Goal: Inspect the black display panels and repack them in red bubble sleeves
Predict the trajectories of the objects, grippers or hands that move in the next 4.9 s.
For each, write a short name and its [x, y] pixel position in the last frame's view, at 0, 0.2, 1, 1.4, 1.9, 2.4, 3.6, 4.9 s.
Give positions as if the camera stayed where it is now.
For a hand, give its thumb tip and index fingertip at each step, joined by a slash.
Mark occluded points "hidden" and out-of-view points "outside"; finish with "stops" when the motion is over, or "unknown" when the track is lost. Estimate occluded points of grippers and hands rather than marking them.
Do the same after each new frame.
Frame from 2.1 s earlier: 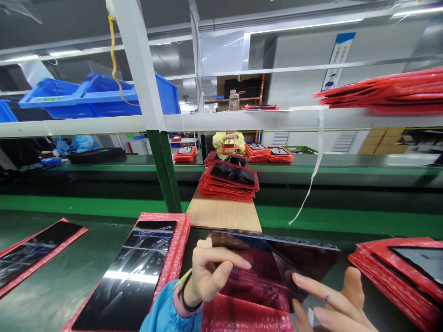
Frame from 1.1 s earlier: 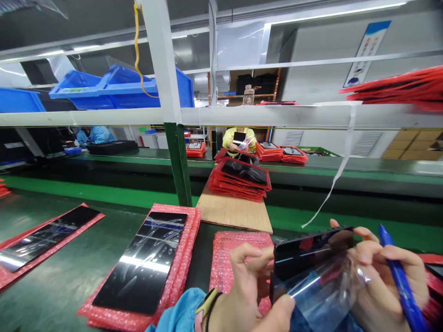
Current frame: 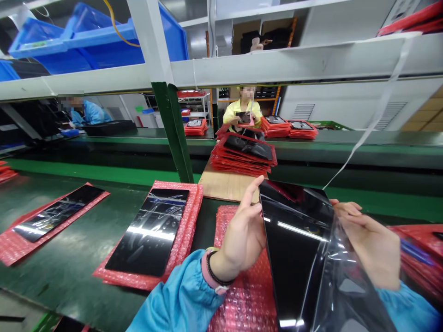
black display panel with clear film: [305, 263] [305, 264] [304, 264] [308, 264] [291, 272] [251, 273] [250, 283] [152, 236]
red bubble sleeve: [248, 281] [248, 281] [248, 281] [248, 281] [248, 281] [248, 281] [260, 295] [156, 241]
blue pen: [414, 244] [410, 243] [392, 234] [383, 229] [354, 223] [304, 221] [308, 280] [332, 299]
left hand: [264, 204]/[261, 176] [262, 203]/[261, 177] [263, 203]/[260, 176] [265, 205]/[265, 178] [258, 215]/[243, 186] [229, 229]/[224, 213] [234, 256]/[233, 238] [223, 255]/[226, 242]

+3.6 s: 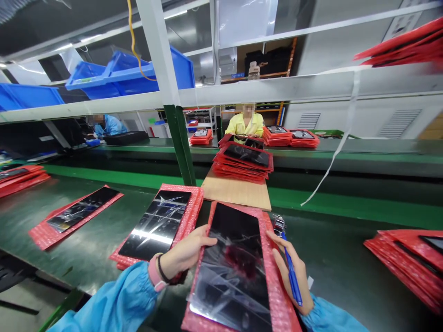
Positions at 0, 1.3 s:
black display panel with clear film: [233, 263] [159, 223]
red bubble sleeve: [239, 269] [161, 228]
blue pen: [291, 272] [307, 285]
right hand: [273, 249]/[270, 237] [260, 269]/[276, 285]

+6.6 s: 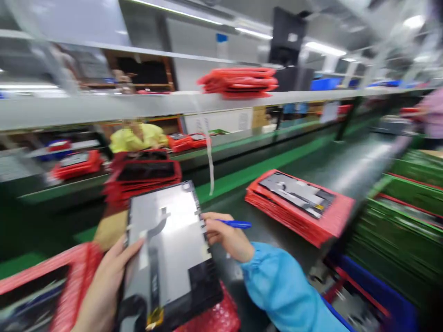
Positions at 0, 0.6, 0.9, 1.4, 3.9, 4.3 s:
black display panel with clear film: [168, 254] [128, 233] [130, 234] [132, 235] [152, 208] [154, 222]
blue pen: [234, 223] [187, 217] [189, 218] [190, 221] [211, 236] [200, 236]
left hand: [147, 237]/[144, 226] [90, 233]/[89, 213] [95, 231]/[96, 216] [95, 232]/[97, 215] unknown
right hand: [201, 222]/[196, 222] [161, 224]/[157, 199] [163, 226]/[161, 200] [164, 227]/[162, 201] [176, 271]/[171, 196] unknown

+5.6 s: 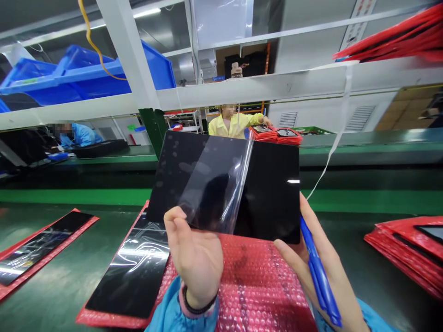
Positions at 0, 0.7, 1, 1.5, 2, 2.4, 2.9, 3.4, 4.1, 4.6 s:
black display panel with clear film: [227, 187] [229, 191] [234, 199] [237, 209] [231, 219] [243, 233] [246, 239] [249, 233] [261, 235] [308, 255]
blue pen: [318, 272] [341, 286] [348, 288] [358, 293] [392, 316] [378, 292] [351, 297] [313, 267] [424, 313] hidden
left hand: [177, 217]/[182, 213] [175, 195]/[180, 193] [176, 194]/[178, 194] [177, 194]/[180, 197] [174, 195]/[176, 202] [186, 198]/[190, 206] [197, 207]/[206, 218] [202, 214]/[214, 221] [228, 238]/[236, 229] [258, 261]/[215, 220]
right hand: [277, 236]/[297, 194] [279, 251]/[271, 228] [277, 249]/[276, 253] [287, 243]/[277, 247] [307, 252]/[286, 242] [299, 245]/[281, 243] [274, 258]/[264, 224] [274, 256]/[333, 218] [303, 259]/[313, 259] unknown

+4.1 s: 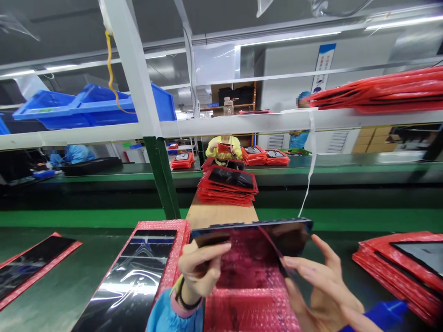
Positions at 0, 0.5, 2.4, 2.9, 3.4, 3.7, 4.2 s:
black display panel with clear film: [249, 254] [285, 269] [257, 273] [259, 278] [270, 284] [269, 292] [239, 331]
blue pen: [377, 316] hidden hidden hidden [332, 244] [310, 238] [290, 247]
left hand: [220, 257]/[227, 248] [248, 279]/[208, 239] [232, 227]/[228, 203] [236, 234]/[228, 204] [230, 225]/[229, 202] [238, 235]/[227, 211] [215, 266]/[207, 249]

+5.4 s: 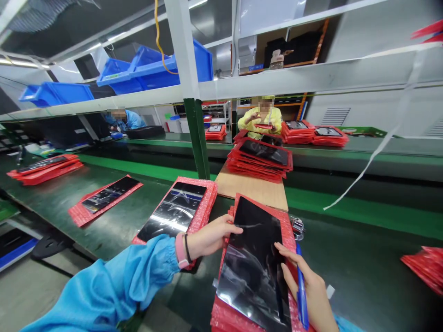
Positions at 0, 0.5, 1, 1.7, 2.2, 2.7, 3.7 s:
black display panel with clear film: [255, 263] [193, 222] [171, 213] stops
black display panel with clear film: hidden [260, 265] [260, 265] [260, 265] [261, 266] [260, 261] [281, 201]
red bubble sleeve: [258, 267] [195, 231] [174, 218] stops
blue pen: [301, 286] [348, 294] [325, 313] [331, 290] [330, 285] [334, 286] [384, 249]
left hand: [245, 235]/[239, 227] [186, 212]/[188, 195] [164, 195]/[162, 184] [225, 258]/[228, 242] [229, 242]/[229, 231] [251, 248]/[253, 227] [260, 184]/[259, 172]
right hand: [283, 265]/[280, 254] [316, 254]/[309, 251] [278, 270]/[285, 281] [288, 262]/[303, 290] [304, 257]/[310, 281] [307, 260]/[308, 280] [316, 206]/[318, 209]

